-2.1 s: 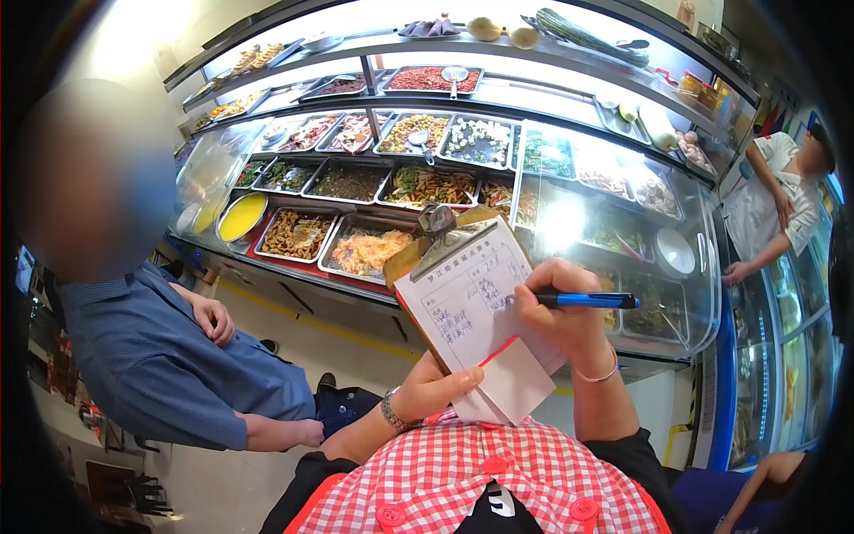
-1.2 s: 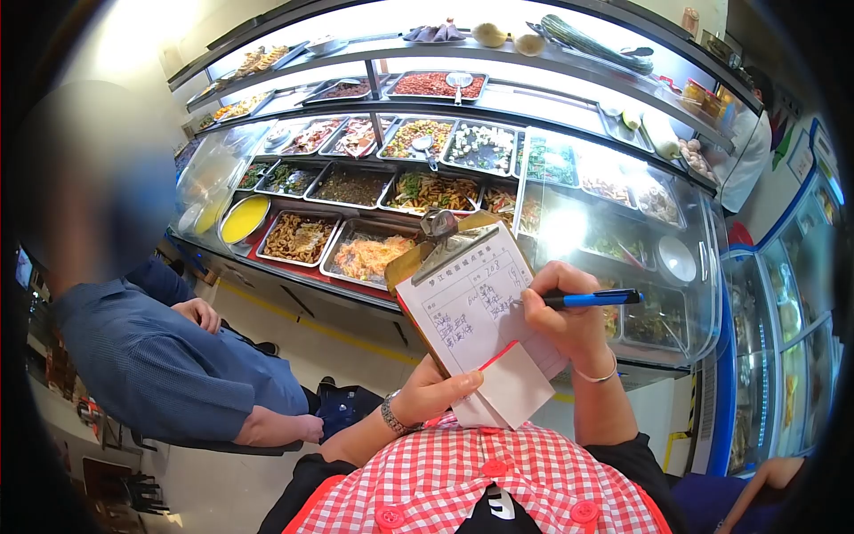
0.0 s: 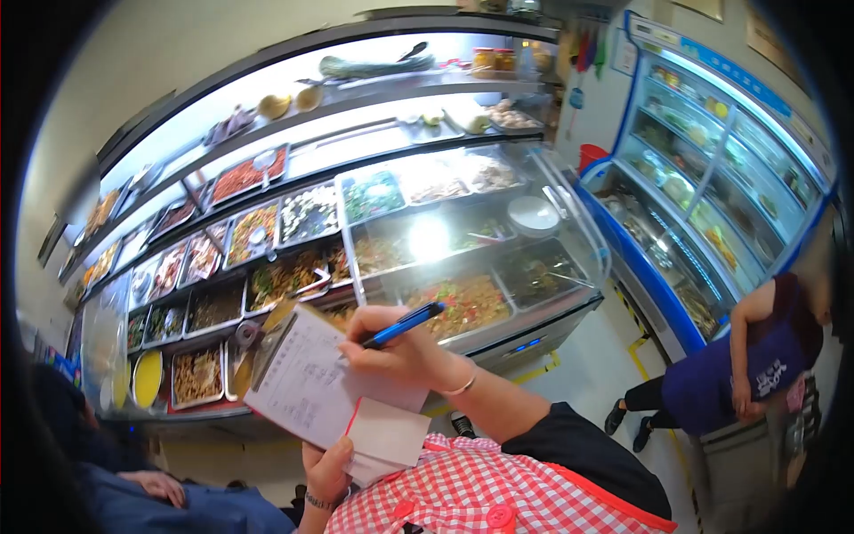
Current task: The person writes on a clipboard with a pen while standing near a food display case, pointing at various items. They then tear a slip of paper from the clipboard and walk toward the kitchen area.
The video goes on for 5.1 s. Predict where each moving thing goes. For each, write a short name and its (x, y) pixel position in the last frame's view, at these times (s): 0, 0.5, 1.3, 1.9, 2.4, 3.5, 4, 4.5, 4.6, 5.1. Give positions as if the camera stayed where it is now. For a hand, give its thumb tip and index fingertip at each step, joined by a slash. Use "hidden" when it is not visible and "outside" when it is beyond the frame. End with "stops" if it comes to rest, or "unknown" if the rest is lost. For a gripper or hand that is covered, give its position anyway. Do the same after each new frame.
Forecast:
clipboard with order forms and small notepad: (310, 380) (308, 387) (309, 387) (309, 387) (311, 387) (299, 381) (301, 381) (311, 382) (311, 383) (295, 391)
blue pen: (398, 327) (395, 333) (396, 338) (397, 333) (399, 334) (463, 422) (474, 428) (422, 331) (408, 301) (328, 123)
small white paper slip: (390, 431) (384, 433) (385, 433) (386, 434) (387, 435) (365, 427) (365, 428) (370, 434) (371, 433) (365, 438)
left hand: (344, 443)/(335, 409) (344, 444)/(341, 412) (344, 443)/(342, 413) (346, 446)/(345, 414) (347, 445)/(344, 415) (320, 436)/(311, 398) (321, 438)/(315, 400) (325, 442)/(321, 402) (324, 441)/(320, 404) (321, 451)/(313, 416)
right hand: (348, 350)/(356, 349) (344, 350)/(354, 349) (347, 356)/(358, 355) (347, 349)/(357, 349) (350, 350)/(360, 349) (456, 422)/(455, 420) (475, 434)/(469, 429) (474, 441)/(470, 436) (473, 440)/(470, 436) (329, 143)/(341, 144)

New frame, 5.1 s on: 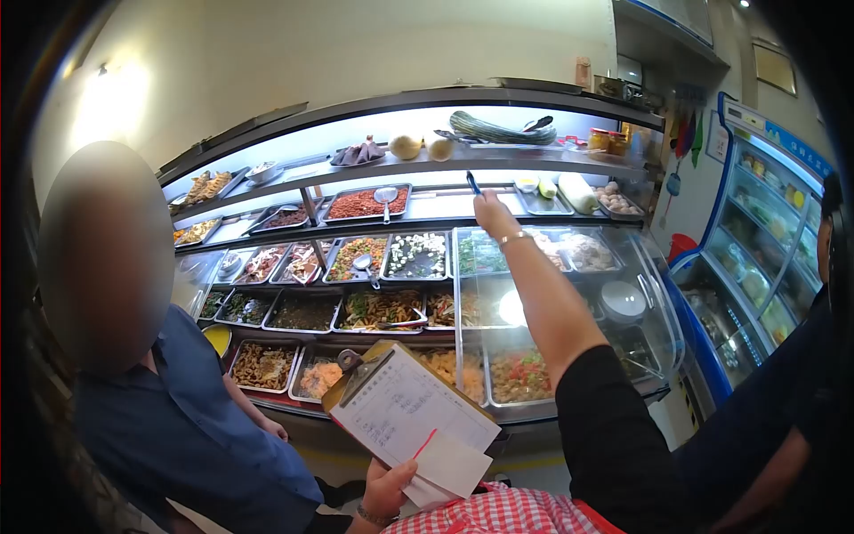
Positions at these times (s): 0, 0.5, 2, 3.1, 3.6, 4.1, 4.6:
clipboard with order forms and small notepad: (400, 409) (347, 438) (615, 473) (575, 477) (583, 482) (575, 490) (581, 496)
blue pen: (474, 184) (438, 185) hidden (647, 506) (645, 518) (641, 522) (638, 522)
small white paper slip: (451, 463) (408, 475) (621, 521) (600, 533) outside outside outside
left hand: (408, 465)/(407, 435) (370, 486)/(359, 459) (599, 511)/(605, 488) (573, 528)/(582, 497) outside/(589, 506) outside/(581, 512) outside/(574, 512)
right hand: (473, 203)/(481, 206) (445, 202)/(447, 199) (591, 528)/(597, 522) (633, 493)/(636, 488) (636, 507)/(641, 498) (630, 513)/(635, 504) (620, 516)/(622, 512)

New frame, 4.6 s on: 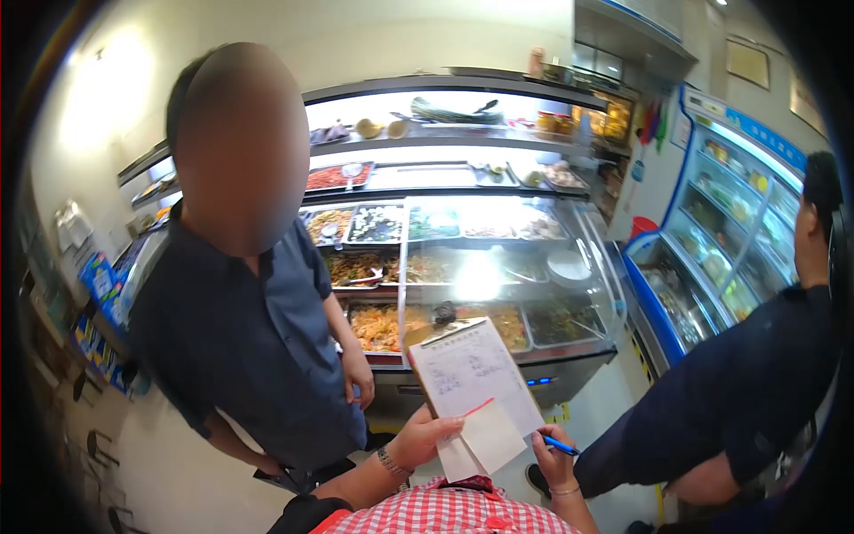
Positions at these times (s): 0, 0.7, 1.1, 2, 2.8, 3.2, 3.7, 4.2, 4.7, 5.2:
clipboard with order forms and small notepad: (470, 379) (477, 382) (471, 377) (470, 383) (469, 382) (474, 382) (476, 382) (477, 385) (509, 394) (553, 450)
blue pen: (556, 445) (545, 447) (540, 447) (534, 450) (532, 452) (530, 456) (528, 455) (528, 454) (548, 450) (645, 525)
small white paper slip: (491, 435) (491, 437) (491, 436) (493, 437) (490, 439) (490, 439) (488, 441) (488, 440) (504, 452) (531, 510)
left hand: (456, 422)/(468, 399) (459, 419)/(473, 393) (460, 418)/(473, 393) (457, 421)/(470, 402) (458, 423)/(471, 396) (459, 423)/(474, 395) (459, 422)/(474, 396) (458, 422)/(474, 399) (481, 431)/(493, 412) (515, 483)/(536, 469)
right hand: (536, 435)/(539, 432) (542, 435)/(540, 421) (536, 435)/(535, 422) (527, 440)/(528, 428) (525, 442)/(525, 429) (524, 446)/(524, 432) (525, 446)/(523, 433) (525, 446)/(523, 433) (548, 444)/(555, 430) (629, 499)/(628, 500)

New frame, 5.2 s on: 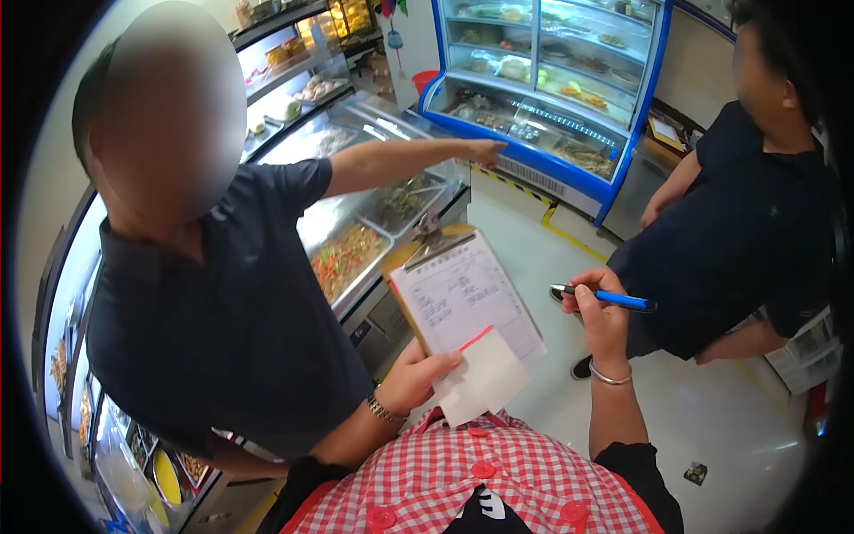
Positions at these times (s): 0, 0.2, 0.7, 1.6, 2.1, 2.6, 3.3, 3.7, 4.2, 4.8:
clipboard with order forms and small notepad: (458, 303) (455, 329) (460, 376) (559, 345) (558, 362) (556, 367) (564, 361) (564, 359) stops
blue pen: (610, 298) (558, 348) (565, 409) (657, 365) (658, 377) (667, 379) (667, 373) (668, 372) (665, 370) (668, 364)
small white paper slip: (494, 367) (495, 407) (500, 460) (597, 428) (594, 441) (591, 450) (598, 441) stops
left hand: (454, 358)/(462, 331) (456, 397)/(467, 363) (464, 452)/(477, 414) (563, 428)/(568, 384) (560, 439)/(566, 396) (556, 451)/(562, 406) (567, 442)/(571, 403) (566, 438)/(571, 402) (563, 435)/(566, 394) (562, 436)/(566, 396)
right hand: (571, 288)/(571, 289) (514, 343)/(519, 338) (511, 404)/(522, 401) (612, 368)/(619, 368) (611, 380)/(620, 376) (616, 388)/(623, 385) (622, 378)/(630, 376) (624, 374)/(632, 372) (621, 375)/(628, 373) (624, 368)/(630, 368)

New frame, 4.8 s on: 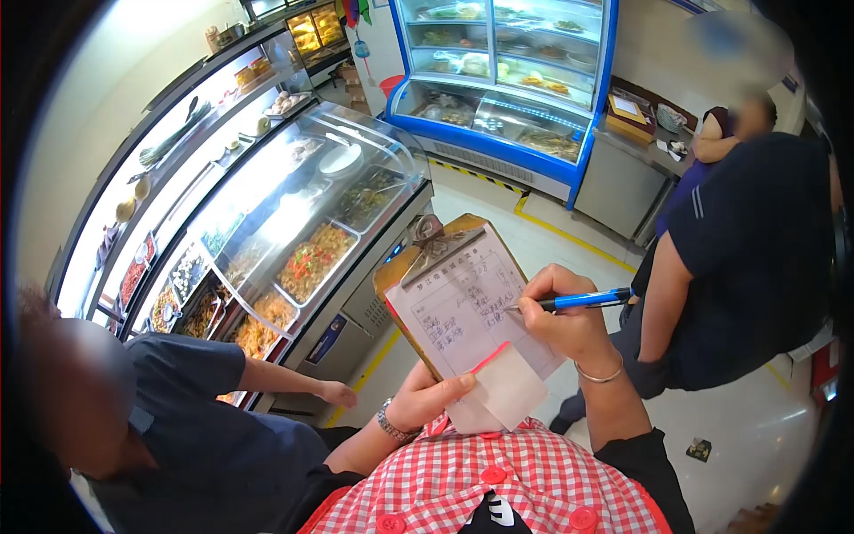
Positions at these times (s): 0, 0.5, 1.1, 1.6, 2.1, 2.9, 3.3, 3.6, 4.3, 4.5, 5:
blue pen: (576, 300) (574, 310) (582, 304) (585, 300) (582, 309) (588, 304) (589, 301) (590, 302) (563, 325) (539, 339) (541, 341)
small white paper slip: (508, 386) (505, 387) (508, 385) (510, 383) (507, 386) (508, 389) (507, 387) (507, 387) (500, 369) (495, 379) (494, 380)
left hand: (468, 379)/(476, 342) (464, 383)/(470, 344) (466, 379)/(475, 344) (466, 379)/(475, 344) (467, 382)/(475, 346) (464, 382)/(474, 348) (465, 383)/(474, 347) (462, 382)/(473, 346) (456, 361)/(470, 331) stops
right hand: (523, 306)/(532, 306) (519, 309)/(530, 310) (527, 305)/(538, 306) (530, 303)/(541, 305) (530, 307)/(540, 310) (534, 300)/(546, 303) (536, 296)/(548, 298) (536, 298)/(549, 301) (516, 338)/(522, 331) (493, 352)/(497, 350) (491, 354)/(495, 353)

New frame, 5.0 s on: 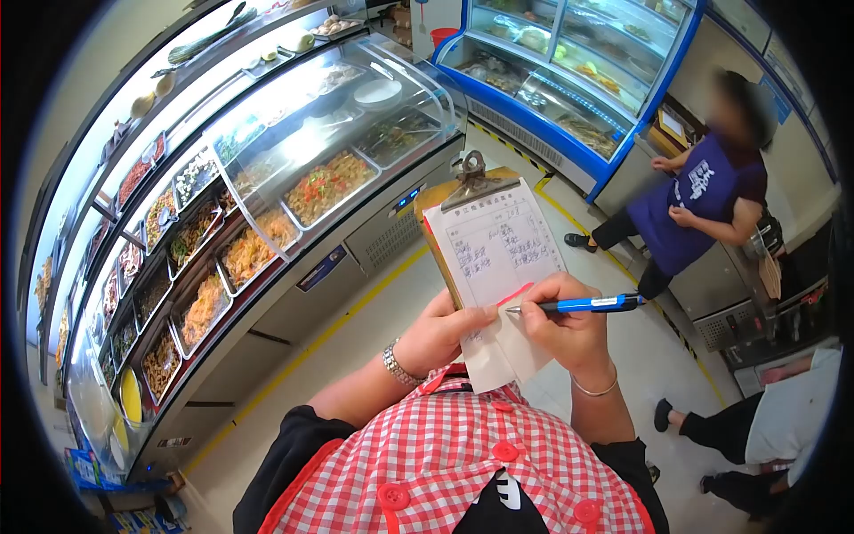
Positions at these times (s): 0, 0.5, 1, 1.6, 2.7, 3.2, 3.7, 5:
clipboard with order forms and small notepad: (490, 250) (490, 247) (491, 248) (492, 252) (443, 239) (363, 245) (345, 206) (397, 41)
blue pen: (584, 306) (587, 304) (590, 306) (583, 324) (506, 358) (524, 297) (546, 289) (478, 50)
small white paper slip: (523, 338) (525, 337) (525, 340) (522, 340) (485, 290) (450, 276) (503, 248) (466, 34)
left hand: (490, 311)/(505, 282) (491, 316)/(502, 281) (490, 320)/(500, 283) (493, 317)/(503, 283) (450, 281)/(464, 256) (374, 274)/(381, 249) (345, 256)/(354, 230) (398, 50)/(400, 50)
right hand: (530, 308)/(534, 308) (532, 307)/(539, 308) (535, 309)/(542, 310) (524, 325)/(535, 326) (482, 342)/(481, 324) (483, 265)/(486, 264) (527, 251)/(528, 249) (473, 45)/(471, 37)

